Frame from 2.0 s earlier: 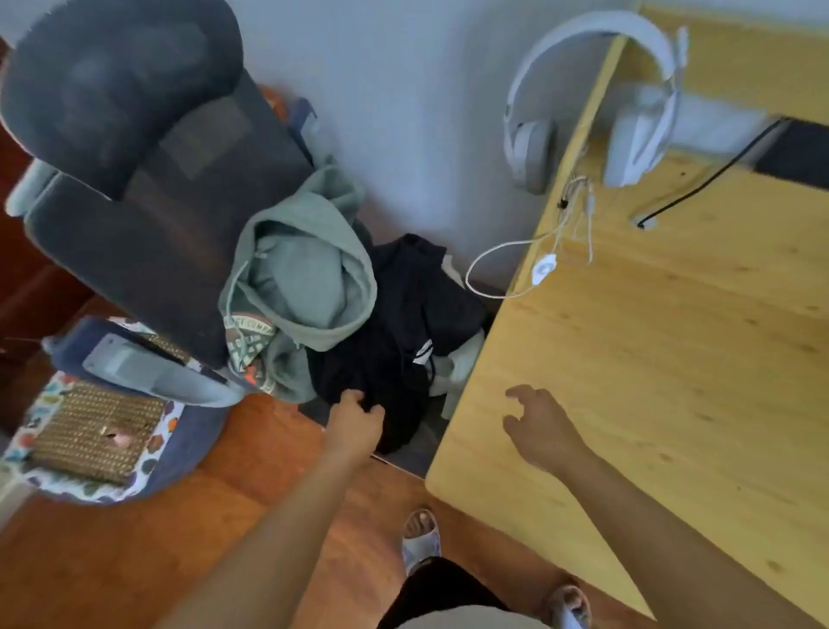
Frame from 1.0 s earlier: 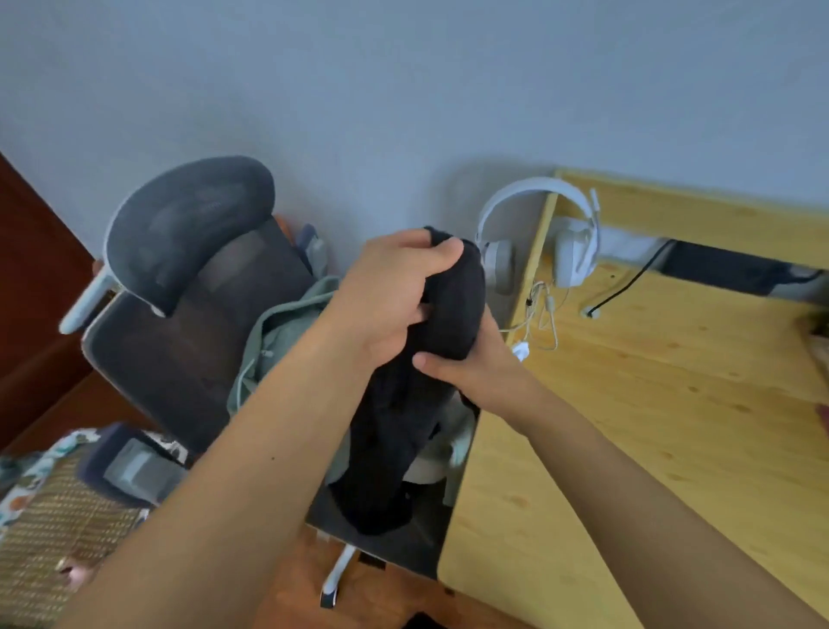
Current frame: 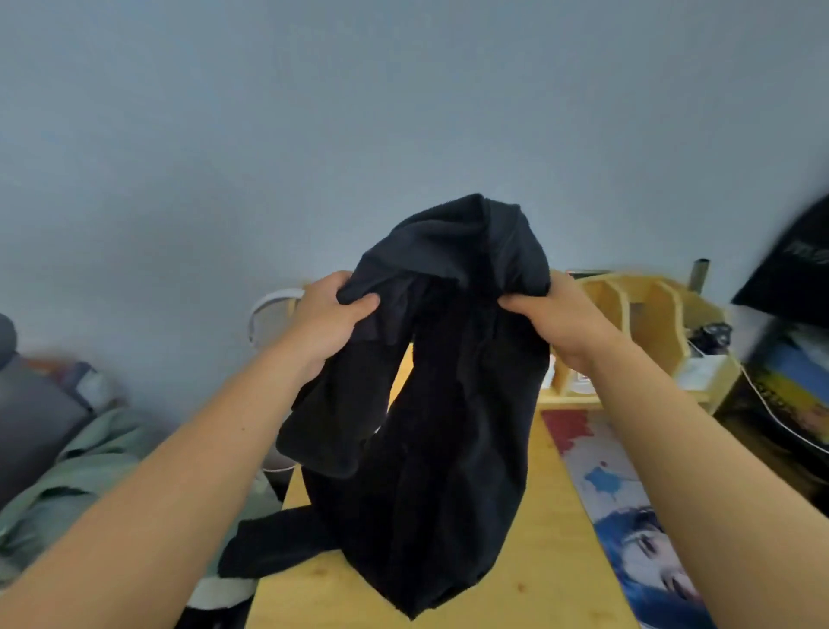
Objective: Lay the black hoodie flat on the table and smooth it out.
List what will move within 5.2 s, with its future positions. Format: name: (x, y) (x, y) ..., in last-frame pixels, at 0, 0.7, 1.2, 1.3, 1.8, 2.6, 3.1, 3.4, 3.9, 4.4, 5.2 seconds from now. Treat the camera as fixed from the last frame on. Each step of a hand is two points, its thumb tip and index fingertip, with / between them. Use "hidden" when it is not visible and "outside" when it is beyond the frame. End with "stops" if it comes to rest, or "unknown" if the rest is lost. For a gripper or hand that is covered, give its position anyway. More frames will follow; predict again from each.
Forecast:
black hoodie: (453, 402) (461, 548) (434, 556) (434, 556) (455, 542) (558, 541) (539, 491) (525, 340) (514, 255) (461, 565) (454, 539)
left hand: (378, 297)/(381, 285) (384, 616)/(377, 596) outside/(316, 578) outside/(337, 574) (371, 580)/(347, 534) (567, 396)/(564, 385) (576, 305)/(567, 298) (451, 136)/(455, 145) (371, 65)/(358, 74) outside (370, 459)/(373, 459)
right hand: (496, 300)/(497, 278) (537, 627)/(533, 546) outside/(513, 554) outside/(506, 583) (597, 568)/(587, 563) (554, 337)/(543, 343) (520, 422)/(587, 406) (703, 298)/(695, 288) (761, 96)/(742, 80) outside (526, 481)/(519, 473)

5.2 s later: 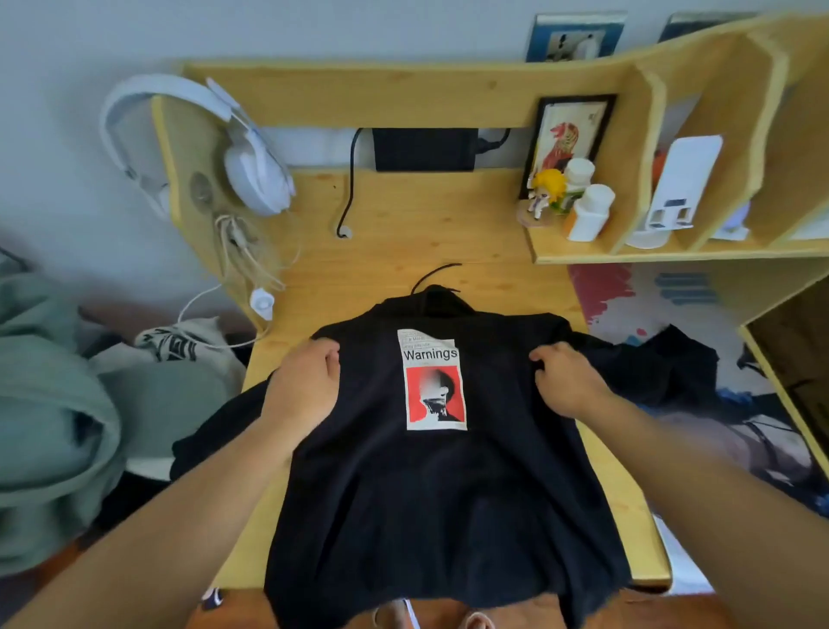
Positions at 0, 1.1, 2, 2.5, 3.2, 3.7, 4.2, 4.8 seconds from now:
black hoodie: (438, 454) (469, 462) (439, 430) (454, 415) (443, 434) (439, 426) (439, 443) (448, 438)
left hand: (328, 351)/(336, 347) (391, 454)/(402, 428) (382, 338)/(385, 315) (331, 365)/(350, 323) (188, 439)/(181, 452) (186, 483)/(188, 432) (194, 471)/(221, 492) (396, 400)/(393, 371)
right hand: (542, 369)/(533, 356) (565, 412)/(576, 401) (490, 360)/(488, 334) (597, 346)/(599, 316) (414, 375)/(409, 342) (358, 418)/(356, 375) (337, 457)/(328, 422) (518, 407)/(523, 371)

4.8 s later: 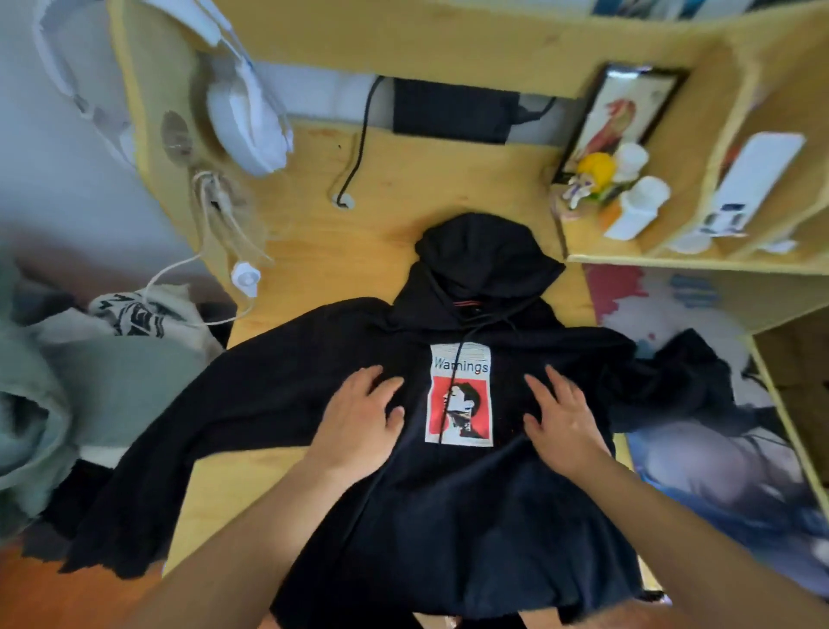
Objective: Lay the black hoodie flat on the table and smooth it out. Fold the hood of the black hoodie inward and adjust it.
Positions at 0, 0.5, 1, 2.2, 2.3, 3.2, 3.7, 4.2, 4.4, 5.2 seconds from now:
black hoodie: (453, 447) (463, 429) (460, 428) (445, 398) (443, 398) (448, 437) (448, 422) (458, 423) (460, 441) (461, 446)
left hand: (398, 402)/(395, 368) (383, 371)/(369, 336) (439, 430)/(434, 386) (391, 289)/(388, 276) (411, 290)/(408, 264) (367, 303)/(349, 272) (361, 338)/(347, 305) (244, 549)/(239, 576) (280, 605)/(249, 609) outside
right hand: (526, 413)/(532, 373) (633, 372)/(632, 364) (730, 411)/(746, 406) (524, 265)/(553, 253) (498, 271)/(535, 240) (522, 327)/(548, 296) (533, 358)/(550, 332) (669, 540)/(670, 554) (644, 573)/(659, 564) outside/(622, 618)

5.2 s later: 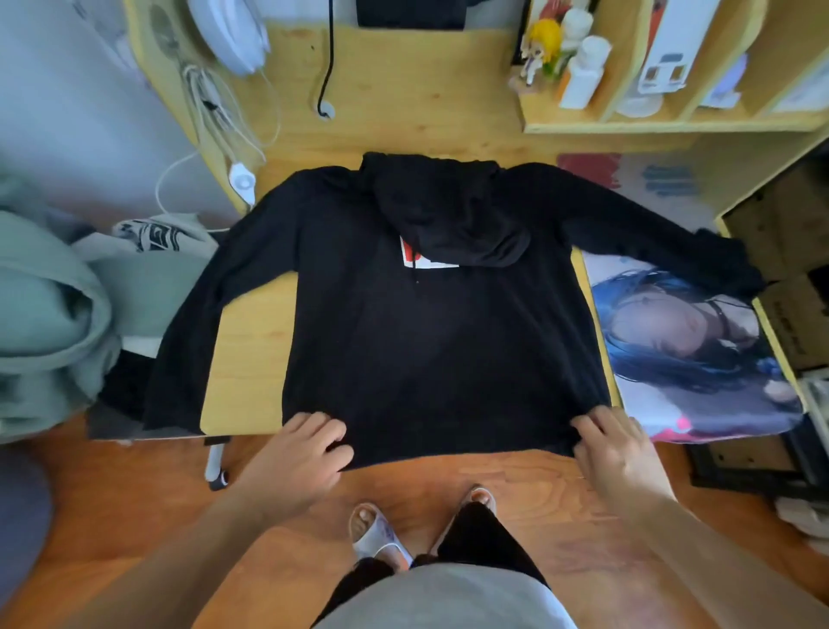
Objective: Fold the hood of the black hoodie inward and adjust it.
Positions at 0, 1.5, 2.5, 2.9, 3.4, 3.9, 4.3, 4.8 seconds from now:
black hoodie: (443, 314) (447, 268) (436, 325) (435, 326) (436, 306) (438, 317) (455, 302) (459, 284)
left hand: (331, 464)/(330, 462) (341, 117)/(342, 116) (390, 236)/(388, 258) (361, 201)/(405, 232) (443, 165)/(473, 172) (451, 225)/(442, 152) (458, 159)/(461, 179) (399, 180)/(403, 148)
right hand: (586, 440)/(580, 433) outside (475, 269)/(476, 277) (541, 210)/(503, 224) (409, 206)/(464, 161) (502, 185)/(493, 192) (472, 182)/(499, 148) (583, 68)/(585, 68)

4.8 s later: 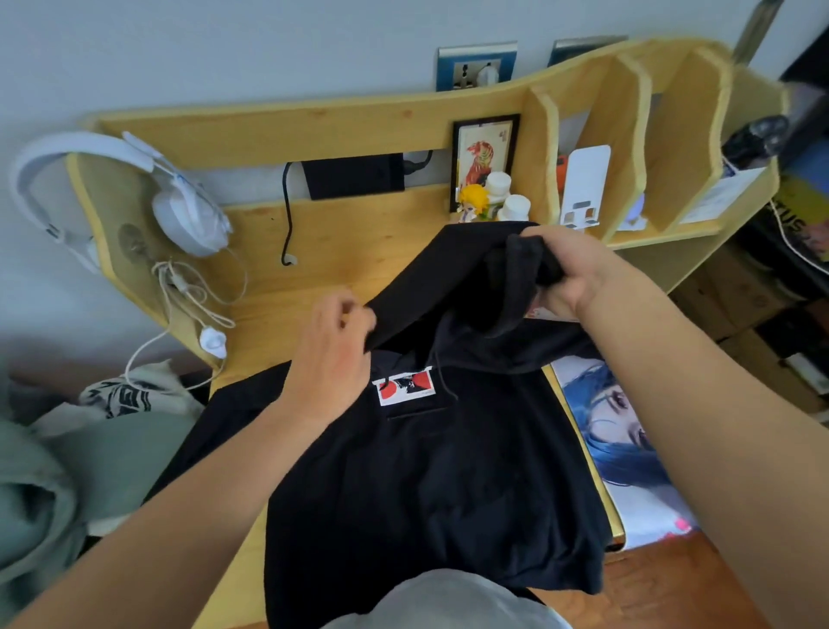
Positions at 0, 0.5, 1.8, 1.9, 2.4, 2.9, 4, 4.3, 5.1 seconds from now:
black hoodie: (434, 434) (425, 442) (420, 470) (419, 471) (424, 476) (424, 478) (426, 480) (422, 444) (428, 450)
left hand: (362, 349)/(362, 322) (359, 383)/(371, 336) (330, 420)/(361, 398) (339, 440)/(367, 437) (388, 416)/(363, 416) (358, 428)/(376, 423) (345, 432)/(342, 438) (315, 330)/(306, 347) (320, 360)/(337, 347)
right hand: (508, 247)/(510, 240) (443, 269)/(452, 253) (458, 391)/(430, 401) (476, 364)/(460, 367) (439, 387)/(439, 371) (420, 410)/(426, 406) (448, 406)/(450, 405) (491, 331)/(502, 319) (500, 350)/(486, 338)

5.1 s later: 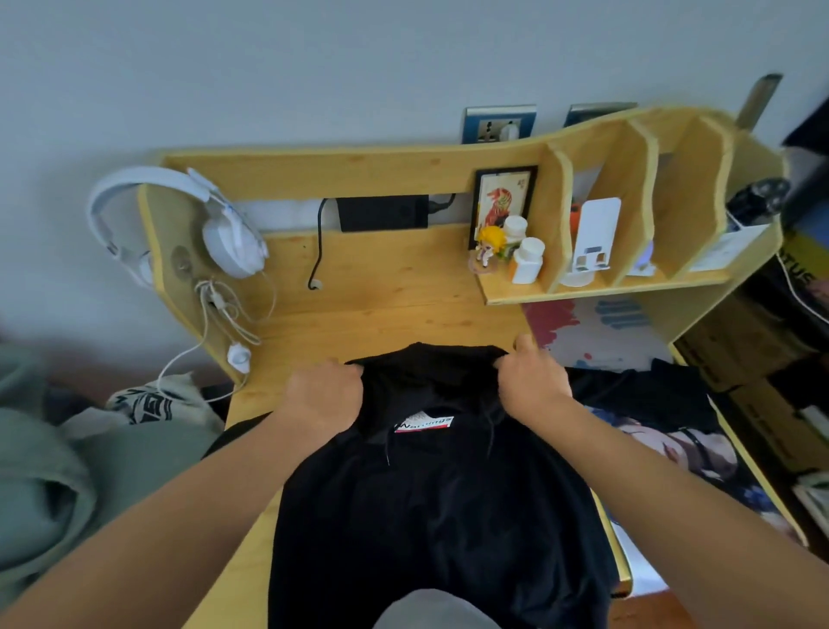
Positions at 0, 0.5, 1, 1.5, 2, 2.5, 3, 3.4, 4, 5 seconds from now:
black hoodie: (438, 473) (438, 475) (432, 472) (430, 483) (433, 477) (432, 492) (434, 493) (433, 500) (435, 498) (433, 505)
left hand: (342, 380)/(357, 369) (328, 373)/(372, 370) (360, 363)/(351, 370) (350, 358)/(324, 362) (373, 412)/(368, 355) (325, 371)/(338, 345) (364, 420)/(349, 363) (308, 366)/(296, 389) (326, 400)/(363, 406) (311, 437)/(333, 434)
right hand: (511, 381)/(499, 368) (513, 391)/(472, 370) (490, 350)/(498, 365) (466, 416)/(458, 370) (461, 332)/(466, 339) (493, 392)/(459, 371) (486, 368)/(486, 339) (463, 426)/(488, 419) (529, 377)/(494, 376) (534, 371)/(514, 351)

